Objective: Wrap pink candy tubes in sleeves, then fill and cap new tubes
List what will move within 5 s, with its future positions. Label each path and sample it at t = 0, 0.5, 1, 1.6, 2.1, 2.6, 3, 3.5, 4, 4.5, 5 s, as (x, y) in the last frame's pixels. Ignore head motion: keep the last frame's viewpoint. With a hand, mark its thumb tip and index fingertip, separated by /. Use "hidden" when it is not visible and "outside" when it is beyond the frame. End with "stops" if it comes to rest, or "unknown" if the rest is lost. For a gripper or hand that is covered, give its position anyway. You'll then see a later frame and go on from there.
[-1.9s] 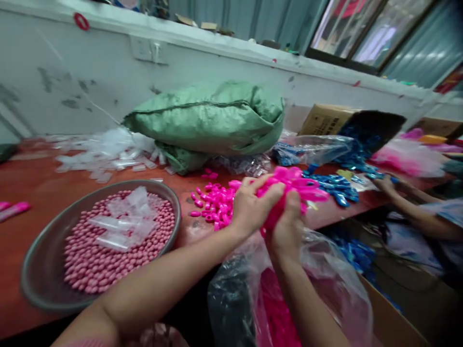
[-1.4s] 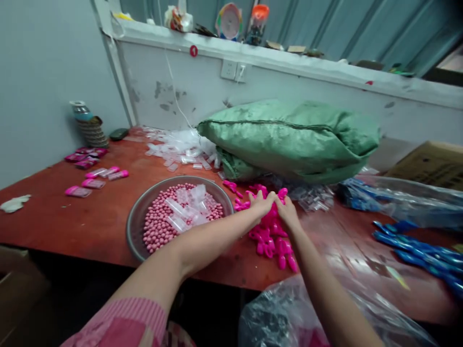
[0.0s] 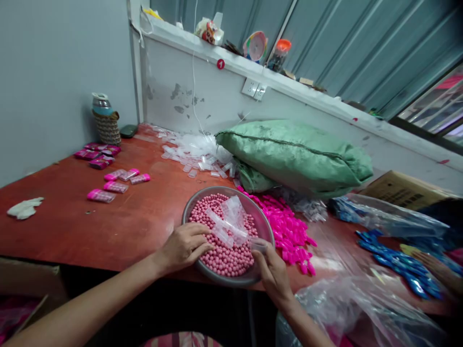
metal bowl of pink candies: (228, 236) (223, 215) stops
clear candy tube: (258, 247) (242, 219) (245, 216) (227, 209) (229, 208) (235, 214) (231, 214) (231, 214) (232, 214) (236, 216) (230, 220)
pink flip cap: hidden hidden hidden hidden hidden hidden hidden (265, 237) (262, 242) (254, 215) (237, 222)
left hand: (212, 244)/(212, 245) (231, 241)/(222, 245) unknown
right hand: (256, 243)/(252, 236) (239, 213)/(238, 219) (245, 217)/(243, 220) (228, 217)/(229, 216) (237, 212)/(231, 203) (273, 232)/(269, 233) (275, 230)/(271, 229) (269, 229)/(269, 233) (264, 241)/(261, 236) (259, 219)/(257, 212) (241, 227)/(237, 222)

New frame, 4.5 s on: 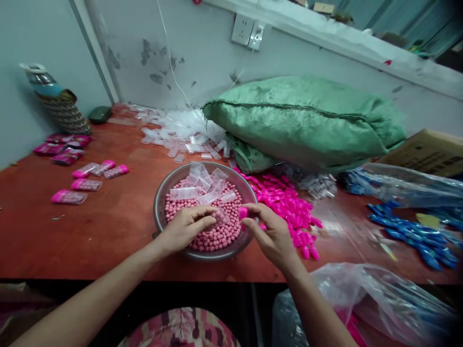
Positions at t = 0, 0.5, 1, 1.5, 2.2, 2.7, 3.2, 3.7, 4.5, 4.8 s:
clear candy tube: (218, 217) (214, 223) (213, 209) (213, 220) (211, 208) (211, 214) (208, 210) (157, 179) (134, 191) (134, 191)
pink flip cap: (243, 213) (222, 223) (225, 211) (223, 221) (220, 209) (220, 212) (217, 203) (167, 170) (144, 193) (144, 193)
left hand: (218, 219)/(226, 214) (211, 223)/(221, 221) (207, 210)/(215, 204) (209, 218)/(218, 213) (200, 207)/(209, 200) (198, 210)/(207, 205) (193, 202)/(202, 196) (146, 178)/(150, 169) (210, 212)/(216, 196) (210, 205)/(216, 203)
right hand: (249, 220)/(246, 209) (225, 231)/(219, 225) (242, 223)/(236, 206) (221, 215)/(212, 215) (233, 194)/(215, 198) (212, 204)/(201, 208) (217, 189)/(197, 202) (234, 197)/(235, 190) (225, 202)/(222, 201) (230, 201)/(226, 196)

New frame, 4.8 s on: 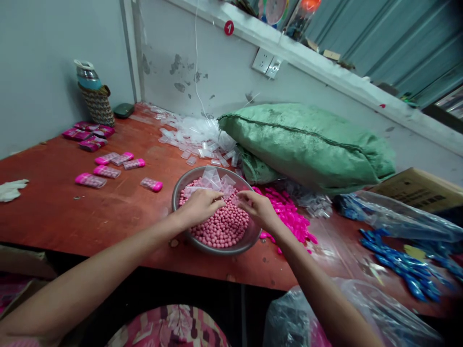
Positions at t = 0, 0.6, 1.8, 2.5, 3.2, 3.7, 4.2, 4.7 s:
clear candy tube: (235, 200) (221, 201) (227, 209) (226, 207) (223, 211) (221, 211) (224, 209) (217, 211)
pink flip cap: hidden hidden hidden (281, 220) (233, 215) (230, 215) (239, 215) (231, 213)
left hand: (226, 202)/(230, 202) (219, 209)/(221, 194) (231, 209)/(231, 207) (231, 209)/(231, 205) (226, 212)/(233, 211) (225, 211)/(232, 209) (224, 210)/(230, 204) (221, 208)/(228, 202)
right hand: (240, 202)/(237, 198) (221, 211)/(223, 203) (282, 234)/(277, 233) (281, 217)/(281, 213) (234, 218)/(232, 215) (233, 218)/(229, 211) (254, 204)/(235, 204) (231, 204)/(224, 201)

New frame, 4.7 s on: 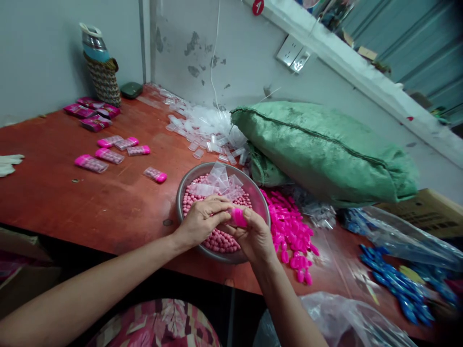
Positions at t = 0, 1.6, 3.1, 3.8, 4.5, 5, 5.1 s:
clear candy tube: (228, 218) (159, 151) stops
pink flip cap: (238, 218) hidden (166, 148) stops
clear candy tube: hidden (222, 203) (220, 211) (233, 214) (240, 215) (248, 219) (249, 220)
pink flip cap: hidden hidden hidden hidden (271, 252) (291, 239) (273, 224)
left hand: (232, 214)/(240, 209) (176, 169)/(180, 160) (215, 196)/(218, 181) (238, 214)/(236, 209) (240, 215)/(238, 210) (243, 217)/(244, 215) (244, 217)/(245, 214)
right hand: (244, 211)/(236, 206) (230, 205)/(221, 196) (220, 215)/(219, 212) (277, 232)/(273, 234) (267, 261)/(268, 255) (285, 237)/(282, 227) (269, 228)/(265, 218)

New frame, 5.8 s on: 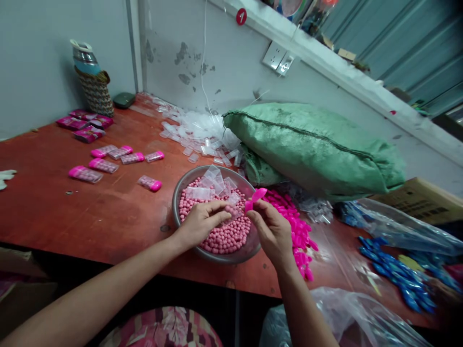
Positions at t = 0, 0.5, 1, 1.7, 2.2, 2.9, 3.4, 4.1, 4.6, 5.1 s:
clear candy tube: (231, 212) (227, 224) (229, 225) (224, 212) (193, 190) (153, 162) stops
pink flip cap: (254, 200) (238, 218) (236, 225) (228, 201) (200, 183) (162, 160) stops
clear candy tube: hidden hidden hidden hidden (230, 205) (214, 219) (226, 207) (231, 211) (229, 212) (235, 217)
left hand: (233, 214)/(238, 209) (232, 225)/(240, 221) (234, 223)/(237, 229) (226, 208)/(231, 207) (173, 165)/(172, 154) (197, 194)/(205, 188) (221, 211)/(226, 209) (229, 215)/(232, 205) (234, 214)/(232, 207) (236, 219)/(238, 210)
right hand: (247, 213)/(246, 204) (241, 227)/(238, 228) (236, 227)/(230, 202) (219, 218)/(231, 193) (231, 209)/(227, 199) (214, 220)/(214, 224) (222, 219)/(225, 210) (258, 218)/(254, 209) (275, 242)/(279, 249) (274, 230)/(276, 224)

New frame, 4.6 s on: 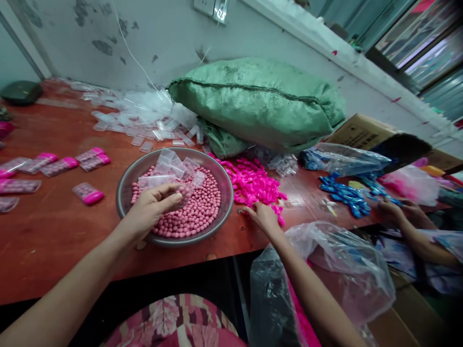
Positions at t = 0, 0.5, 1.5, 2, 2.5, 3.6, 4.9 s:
clear candy tube: (182, 195) (189, 198) (183, 204) (184, 203) (184, 198) hidden (129, 152)
pink flip cap: hidden (239, 193) (188, 196) (185, 194) (186, 188) hidden (126, 160)
clear candy tube: hidden hidden hidden hidden hidden (196, 180) (166, 190)
left hand: (184, 195)/(186, 188) (185, 199)/(191, 190) (180, 208)/(190, 200) (183, 209)/(188, 213) (175, 199)/(184, 194) (103, 161)/(96, 146) (163, 199)/(168, 183)
right hand: (247, 207)/(252, 211) (235, 197)/(239, 191) (188, 210)/(189, 205) (188, 210)/(178, 192) (182, 213)/(183, 176) (199, 182)/(204, 178) (173, 197)/(175, 190)

